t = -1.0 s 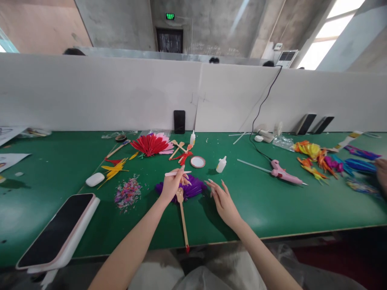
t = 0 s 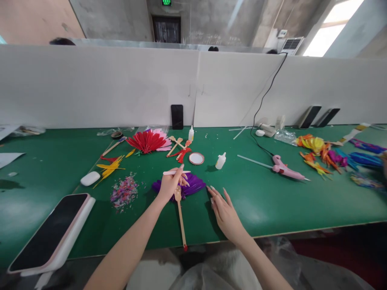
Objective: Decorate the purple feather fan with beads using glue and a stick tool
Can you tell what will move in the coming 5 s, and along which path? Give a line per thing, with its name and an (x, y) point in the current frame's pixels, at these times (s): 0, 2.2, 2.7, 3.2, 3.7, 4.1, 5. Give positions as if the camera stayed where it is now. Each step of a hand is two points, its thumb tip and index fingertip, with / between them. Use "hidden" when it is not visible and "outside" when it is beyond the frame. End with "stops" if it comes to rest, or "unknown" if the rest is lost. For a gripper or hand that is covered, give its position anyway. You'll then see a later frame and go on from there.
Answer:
pink tweezers (stick tool): (177, 172) hidden (137, 210) (139, 190) (139, 200) (135, 183) (143, 182)
right hand: (213, 202)/(207, 191) (122, 176)/(123, 183) (178, 159)/(177, 164) (189, 164)/(187, 168) (195, 161)/(192, 164) (196, 160)/(193, 164) (184, 166)/(184, 174)

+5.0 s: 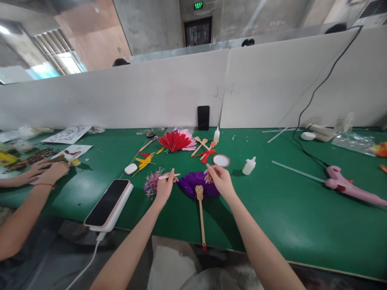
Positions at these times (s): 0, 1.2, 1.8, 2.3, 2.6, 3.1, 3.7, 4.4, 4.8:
pink tweezers (stick tool): (169, 176) (179, 193) (172, 177) (179, 172) (176, 171) (179, 172) (185, 165) stops
left hand: (176, 171)/(177, 179) (186, 188)/(188, 197) (177, 172)/(179, 181) (185, 168)/(184, 177) (182, 167)/(181, 176) (184, 168)/(183, 176) (191, 163)/(189, 170) stops
right hand: (208, 166)/(207, 173) (211, 203)/(212, 213) stops

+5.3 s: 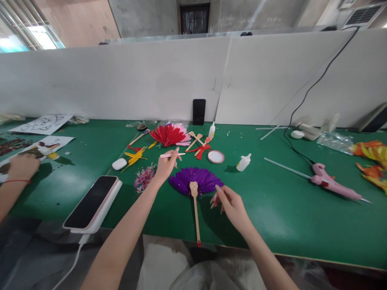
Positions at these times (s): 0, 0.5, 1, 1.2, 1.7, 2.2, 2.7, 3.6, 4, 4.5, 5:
pink tweezers (stick tool): (172, 155) (196, 169) (201, 176) (202, 179) (203, 178) (201, 178) (191, 160) (188, 157) (186, 155) (192, 155) (199, 157)
white glue bottle with yellow label: (244, 163) (244, 163) (244, 163) (244, 163) (244, 163) (244, 163) (244, 163) (210, 139) (205, 142) (227, 128) (240, 123)
left hand: (179, 150)/(180, 159) (205, 167)/(206, 168) (210, 178)/(209, 174) (211, 179)/(211, 174) (209, 177)/(211, 175) (207, 176)/(207, 179) (197, 156)/(199, 166) (188, 152)/(188, 161) (184, 151)/(185, 160) (190, 152)/(192, 158) (197, 155)/(199, 159)
right hand: (217, 187)/(216, 199) (216, 155)/(215, 169) (214, 161)/(215, 176) (213, 163)/(215, 177) (214, 161)/(215, 176) (212, 164)/(215, 176) (259, 147)/(276, 139) (215, 138)/(205, 136) (195, 163)/(201, 136) (229, 120)/(214, 131) (225, 126)/(240, 124)

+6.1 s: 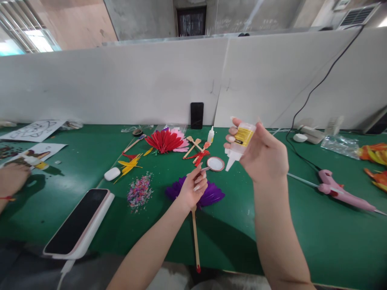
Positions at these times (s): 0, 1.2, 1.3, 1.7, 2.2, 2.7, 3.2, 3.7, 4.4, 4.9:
white glue bottle with yellow label: (241, 141) (240, 156) (239, 157) (237, 156) (236, 156) (234, 144) (234, 144) (232, 146) (233, 143) (235, 144)
left hand: (201, 166)/(201, 175) (204, 170)/(205, 179) stops
right hand: (258, 120)/(232, 124) (265, 118)/(260, 152) (259, 120)/(258, 151) (244, 131)/(258, 152) (239, 129)/(252, 152) (265, 117)/(240, 139) (246, 121)/(243, 132) (250, 118)/(236, 133) (240, 124)/(241, 132) (246, 120)/(242, 130)

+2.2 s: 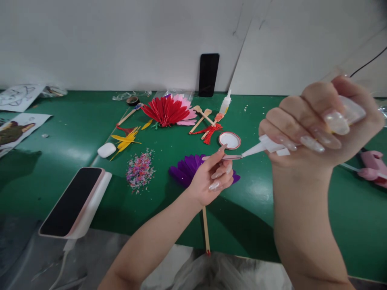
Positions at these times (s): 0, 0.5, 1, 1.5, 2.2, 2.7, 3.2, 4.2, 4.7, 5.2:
white glue bottle with yellow label: (304, 131) (313, 106) (302, 107) (302, 112) (301, 106) (312, 105) (267, 123) (255, 128) (276, 118) (316, 120)
right hand: (327, 69)/(337, 124) outside/(335, 91) (357, 45)/(336, 77) outside/(316, 80) (339, 54)/(326, 78) (373, 36)/(344, 69) (288, 89)/(273, 112) (265, 113)/(254, 126) (301, 86)/(284, 108) (385, 52)/(350, 105)

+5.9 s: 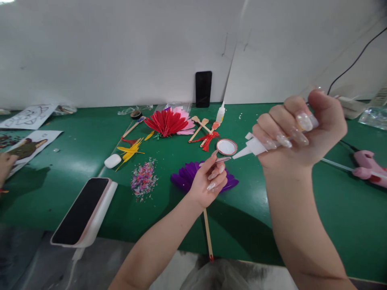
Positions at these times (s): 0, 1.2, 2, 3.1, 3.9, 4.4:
white glue bottle with yellow label: (279, 133) (272, 136) (270, 137) (267, 122) (264, 122) (266, 131)
right hand: (317, 82)/(313, 126) (305, 92)/(297, 124) (291, 99)/(296, 126) (299, 74)/(275, 106) (293, 85)/(284, 104) (347, 65)/(282, 119)

